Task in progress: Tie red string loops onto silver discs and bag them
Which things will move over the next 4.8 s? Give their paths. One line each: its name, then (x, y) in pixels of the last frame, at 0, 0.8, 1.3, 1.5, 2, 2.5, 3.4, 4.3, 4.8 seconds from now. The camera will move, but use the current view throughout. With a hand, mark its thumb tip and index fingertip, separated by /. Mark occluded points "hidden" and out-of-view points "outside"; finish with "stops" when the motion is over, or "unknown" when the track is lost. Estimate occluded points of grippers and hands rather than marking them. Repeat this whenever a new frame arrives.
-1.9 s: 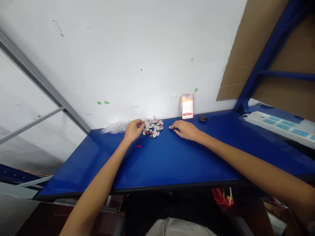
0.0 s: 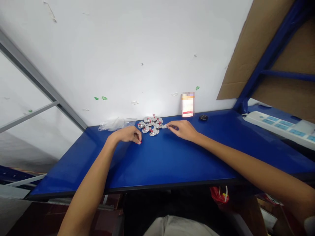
silver disc: (164, 127) (163, 129) (163, 129) (164, 129) (164, 129) (162, 130) (146, 122) (147, 128) (148, 129)
red string loop: (139, 142) (161, 130) (160, 130) (162, 129) (163, 130) (163, 131) (145, 121) (148, 127) (149, 130)
left hand: (141, 144)/(140, 143) (161, 129)/(162, 130) (162, 129)/(162, 128) (162, 129)/(162, 129) (163, 131)/(163, 131) (164, 130)/(162, 130) (146, 121)/(146, 123) (147, 127)/(148, 127) (138, 119)/(138, 120)
right hand: (169, 128)/(165, 127) (165, 132)/(161, 129) (165, 133)/(160, 127) (165, 133)/(161, 128) (164, 134)/(161, 126) (166, 130)/(163, 131) (168, 130)/(164, 131) (171, 129)/(166, 130) (170, 132)/(167, 134)

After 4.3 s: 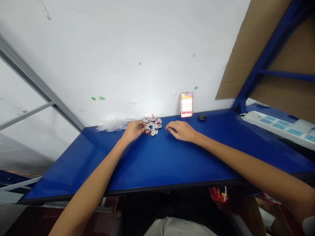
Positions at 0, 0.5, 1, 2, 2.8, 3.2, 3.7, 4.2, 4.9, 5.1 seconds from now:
silver disc: (146, 128) (146, 129) (146, 129) hidden hidden hidden (148, 129) (148, 130) (160, 130) (161, 128)
red string loop: (146, 127) (148, 130) (148, 130) hidden hidden hidden hidden (149, 132) (153, 130) (154, 129)
small clear zip bag: hidden hidden (117, 118) (164, 128) (166, 132) (167, 133) (168, 127) (167, 131) stops
left hand: (145, 128)/(147, 127) (136, 119)/(137, 121) (119, 115)/(118, 118) (161, 127)/(159, 128) (167, 139)/(170, 131) (164, 136)/(166, 137) (148, 126)/(151, 126) (151, 132)/(152, 132) (164, 130)/(159, 127) (161, 127)/(158, 124)
right hand: (170, 129)/(165, 130) (169, 133)/(166, 134) (169, 131)/(166, 133) (165, 137)/(164, 121) (163, 143)/(164, 132) (163, 143)/(165, 133) (166, 136)/(168, 130) (165, 138)/(166, 131) stops

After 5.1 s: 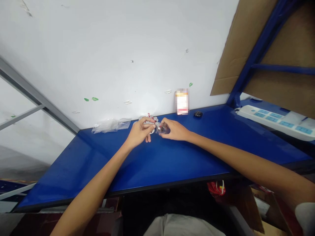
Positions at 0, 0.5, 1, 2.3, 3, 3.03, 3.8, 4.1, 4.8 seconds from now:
silver disc: (157, 127) (158, 129) (159, 130) (167, 124) (164, 132) (165, 132) (164, 131) (164, 131) (166, 129)
red string loop: (150, 128) (153, 126) (160, 130) hidden hidden hidden hidden hidden hidden
small clear zip bag: (163, 128) (162, 129) (162, 130) (166, 122) (161, 132) (162, 132) (160, 131) (160, 132) (164, 127)
silver disc with red loop: hidden hidden hidden (150, 130) (145, 125) (145, 125) (156, 130) (157, 132) (165, 129)
left hand: (157, 126)/(154, 123) (155, 130)/(154, 128) (154, 130)/(155, 131) (152, 124)/(153, 127) (150, 125)/(150, 126) (150, 125)/(149, 126) (156, 128)/(151, 127) (157, 128)/(154, 128) (154, 125)/(157, 126)

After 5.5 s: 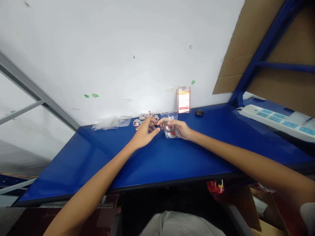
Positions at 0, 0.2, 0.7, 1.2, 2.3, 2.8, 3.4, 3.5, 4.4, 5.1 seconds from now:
silver disc: (170, 130) (170, 132) (169, 142) (161, 134) (165, 135) (167, 135) (170, 135) (165, 133) (160, 131) (164, 131)
red string loop: (172, 133) (172, 135) (169, 143) (162, 134) (163, 135) (166, 135) (170, 135) (165, 134) (162, 131) (165, 131)
small clear zip bag: (170, 126) (170, 127) (169, 138) (162, 134) (162, 132) (164, 129) (170, 130) (165, 129) (159, 130) (164, 130)
silver disc with red loop: (169, 128) (169, 131) (168, 141) (161, 134) (164, 134) (167, 134) (171, 135) (164, 133) (159, 131) (163, 131)
left hand: (160, 129)/(158, 125) (158, 125)/(157, 122) (165, 141)/(166, 142) (157, 132)/(154, 137) (159, 128)/(156, 132) (157, 132)/(165, 131) (167, 131)/(167, 130) (164, 129)/(161, 130) (152, 124)/(156, 125) (162, 127)/(159, 127)
right hand: (167, 124)/(163, 126) (167, 127)/(162, 127) (165, 137)/(162, 144) (160, 142)/(157, 135) (162, 141)/(156, 125) (161, 138)/(157, 123) (167, 128)/(156, 118) (163, 127)/(157, 117) (167, 123)/(160, 125) (166, 125)/(161, 124)

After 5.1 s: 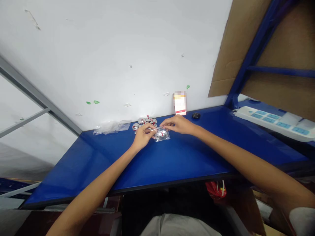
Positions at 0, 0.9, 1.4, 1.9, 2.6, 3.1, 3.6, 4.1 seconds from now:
silver disc: (162, 134) hidden hidden (164, 119) stops
small clear zip bag: (161, 134) (170, 110) (170, 117) (164, 118) stops
silver disc with red loop: (160, 134) hidden hidden (163, 119) stops
small clear zip bag: (124, 126) (124, 126) (124, 126) (124, 126) (124, 126) (130, 116) (165, 132) (163, 137)
left hand: (160, 131)/(156, 131) (163, 117)/(165, 117) (168, 123)/(169, 119) (144, 129)/(148, 127) (121, 132)/(126, 122) (125, 116)/(128, 114) (163, 136)/(166, 129) (159, 129)/(163, 127)
right hand: (163, 129)/(159, 128) (176, 110)/(173, 107) (176, 115)/(172, 116) (172, 126)/(168, 126) (170, 128)/(167, 129) (166, 126)/(163, 127) (162, 123)/(158, 125) (158, 131)/(155, 134)

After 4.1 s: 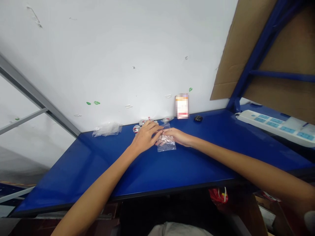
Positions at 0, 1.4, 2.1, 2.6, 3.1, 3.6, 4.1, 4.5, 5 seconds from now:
small clear zip bag: (166, 140) (168, 136) (168, 137) (167, 128) (167, 128) (166, 128) (166, 128) (165, 130) (164, 134)
silver disc with red loop: (139, 133) (139, 133) (139, 133) (139, 133) (136, 131) (137, 127) (149, 126) (159, 127) (162, 133)
left hand: (161, 132)/(165, 129) (165, 138)/(163, 139) (163, 143)/(165, 145) (140, 127)/(142, 127) (137, 133)/(139, 132) (138, 130)/(138, 132) (149, 127)/(145, 127) (158, 129)/(154, 125) (161, 132)/(161, 132)
right hand: (161, 133)/(157, 137) (167, 145)/(160, 140) (166, 146)/(163, 143) (167, 139)/(165, 136) (164, 137)/(164, 134) (164, 138)/(164, 137) (163, 138)/(164, 137) (163, 138)/(163, 136) (164, 142)/(162, 142)

